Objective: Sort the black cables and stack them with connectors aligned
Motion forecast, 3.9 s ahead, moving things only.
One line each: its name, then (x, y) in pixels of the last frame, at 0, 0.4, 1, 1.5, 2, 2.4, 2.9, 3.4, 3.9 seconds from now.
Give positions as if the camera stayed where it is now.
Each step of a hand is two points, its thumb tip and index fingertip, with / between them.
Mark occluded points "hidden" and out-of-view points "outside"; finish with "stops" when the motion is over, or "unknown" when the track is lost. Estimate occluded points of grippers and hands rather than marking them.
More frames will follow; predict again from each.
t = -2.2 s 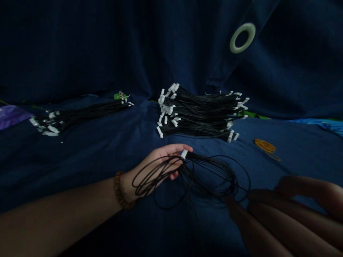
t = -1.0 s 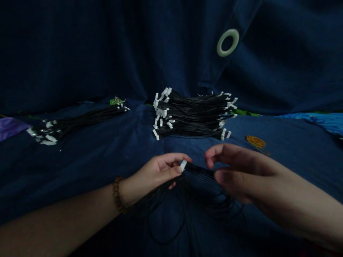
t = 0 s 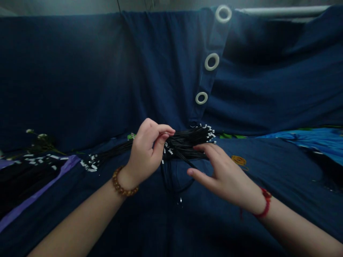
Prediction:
black wire harness with white connectors: (180, 158) (177, 156) (197, 164) (199, 181) (190, 193) (182, 182) (182, 181) (177, 177) (176, 177)
left hand: (166, 135)/(174, 131) (151, 103)/(154, 98) (179, 164)/(177, 145) (186, 186)/(185, 187) (180, 190)/(183, 192) (178, 182)/(174, 185) (177, 180)/(172, 180) (165, 169)/(163, 169) (163, 169)/(163, 170)
right hand: (187, 172)/(192, 149) (178, 172)/(173, 176) (201, 175)/(199, 188) (212, 188)/(213, 186) (198, 197)/(198, 198) (187, 184)/(191, 183) (185, 183)/(188, 181) stops

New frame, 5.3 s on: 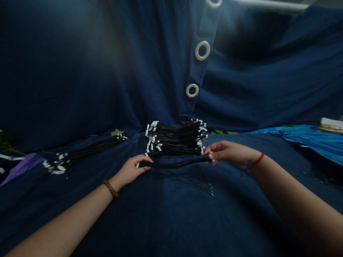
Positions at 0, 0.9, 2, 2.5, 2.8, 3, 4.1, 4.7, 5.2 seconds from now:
black wire harness with white connectors: (174, 165) (173, 159) (176, 190) (209, 161) (183, 196) (183, 195) (175, 198) (173, 195) (167, 180)
left hand: (150, 167)/(152, 163) (141, 153)/(142, 150) (167, 165)/(166, 177) (208, 237)/(217, 252) unknown
right hand: (209, 157)/(205, 158) (210, 150)/(203, 149) (173, 166)/(167, 159) (209, 123)/(207, 122) (176, 166)/(177, 168) (175, 171)/(175, 171) (172, 176)/(169, 180) (177, 169)/(173, 177) (195, 152)/(187, 154)

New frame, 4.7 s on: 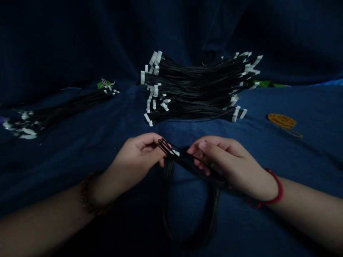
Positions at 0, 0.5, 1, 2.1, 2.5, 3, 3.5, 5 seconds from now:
black wire harness with white connectors: (189, 187) (177, 157) (179, 152) (192, 192) (194, 206) (178, 166) (178, 168) (176, 160)
left hand: (171, 147)/(171, 149) (144, 126)/(145, 124) (141, 127)/(149, 118) (187, 164)/(191, 165) (191, 167)/(190, 175) (164, 138)/(171, 144) (166, 142)/(172, 147) (162, 140)/(167, 140)
right hand: (198, 143)/(188, 155) (231, 113)/(216, 116) (216, 119)/(206, 114) (191, 160)/(182, 151) (183, 175)/(173, 173) (213, 147)/(202, 137) (224, 152)/(212, 144) (214, 135)/(208, 132)

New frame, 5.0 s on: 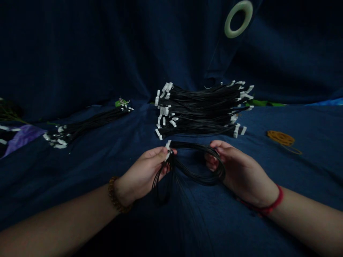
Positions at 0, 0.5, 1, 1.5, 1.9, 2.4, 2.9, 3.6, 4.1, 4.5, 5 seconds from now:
black wire harness with white connectors: (185, 170) (187, 182) (185, 181) (183, 175) (180, 180) (185, 184) (189, 192) (195, 197) (189, 185) stops
left hand: (173, 153)/(176, 152) (177, 155)/(182, 159) (177, 154)/(182, 162) (175, 153)/(178, 156) (173, 150)/(179, 156) (178, 158)/(181, 165) (181, 162)/(183, 170) (187, 169)/(185, 181) (179, 155)/(182, 162) stops
right hand: (216, 150)/(212, 147) (209, 172)/(202, 163) (207, 165)/(209, 165) (210, 155)/(201, 154) (208, 173)/(198, 177) (204, 177)/(199, 178) (199, 172)/(202, 182) (192, 172)/(198, 183) (206, 170)/(200, 180) (202, 177)/(200, 184) (199, 176)/(203, 183)

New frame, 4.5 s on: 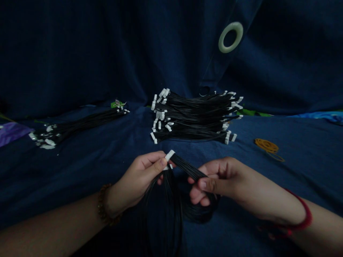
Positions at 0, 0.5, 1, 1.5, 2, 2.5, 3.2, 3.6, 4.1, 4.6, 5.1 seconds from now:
black wire harness with white connectors: (180, 189) (181, 189) (177, 180) (185, 206) (192, 213) (191, 215) (182, 191) (182, 190) (182, 192) (184, 193) (189, 196)
left hand: (171, 161)/(174, 166) (172, 161)/(175, 167) (165, 152)/(169, 155) (182, 172)/(181, 181) (186, 185)/(188, 185) (185, 179)/(188, 176) (168, 156)/(173, 149) (169, 157)/(173, 149) (169, 158)/(173, 150) (170, 158)/(174, 150) (174, 162)/(178, 154)
right hand: (194, 182)/(192, 189) (191, 180)/(195, 188) (198, 165)/(194, 154) (187, 176)/(178, 160) (192, 183)/(192, 180) (189, 189)/(188, 179) (209, 178)/(204, 174) (206, 183)/(202, 183) (202, 186)/(197, 182) (203, 174)/(200, 171) (202, 173)/(198, 168)

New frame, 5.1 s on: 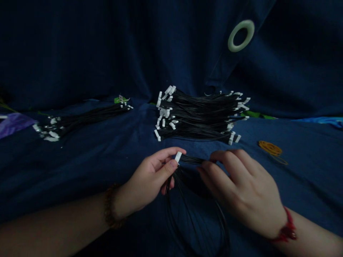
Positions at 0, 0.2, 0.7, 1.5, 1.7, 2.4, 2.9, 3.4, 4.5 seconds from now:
black wire harness with white connectors: (193, 194) (194, 195) (192, 195) (189, 185) (188, 186) (189, 192) (189, 202) (189, 213) (192, 213)
left hand: (180, 159)/(183, 152) (181, 161)/(184, 154) (179, 161)/(182, 154) (174, 155)/(176, 148) (174, 154)/(176, 147) (177, 158)/(180, 151) (184, 166)/(191, 163) (189, 179)/(195, 176) (189, 182)/(194, 177)
right hand: (207, 172)/(203, 167) (208, 174)/(206, 172) (209, 183)/(208, 188) (224, 165)/(215, 169) (230, 164)/(215, 181) (211, 178)/(204, 170) (211, 189)/(195, 175) (199, 185)/(188, 183) (204, 189)/(206, 198)

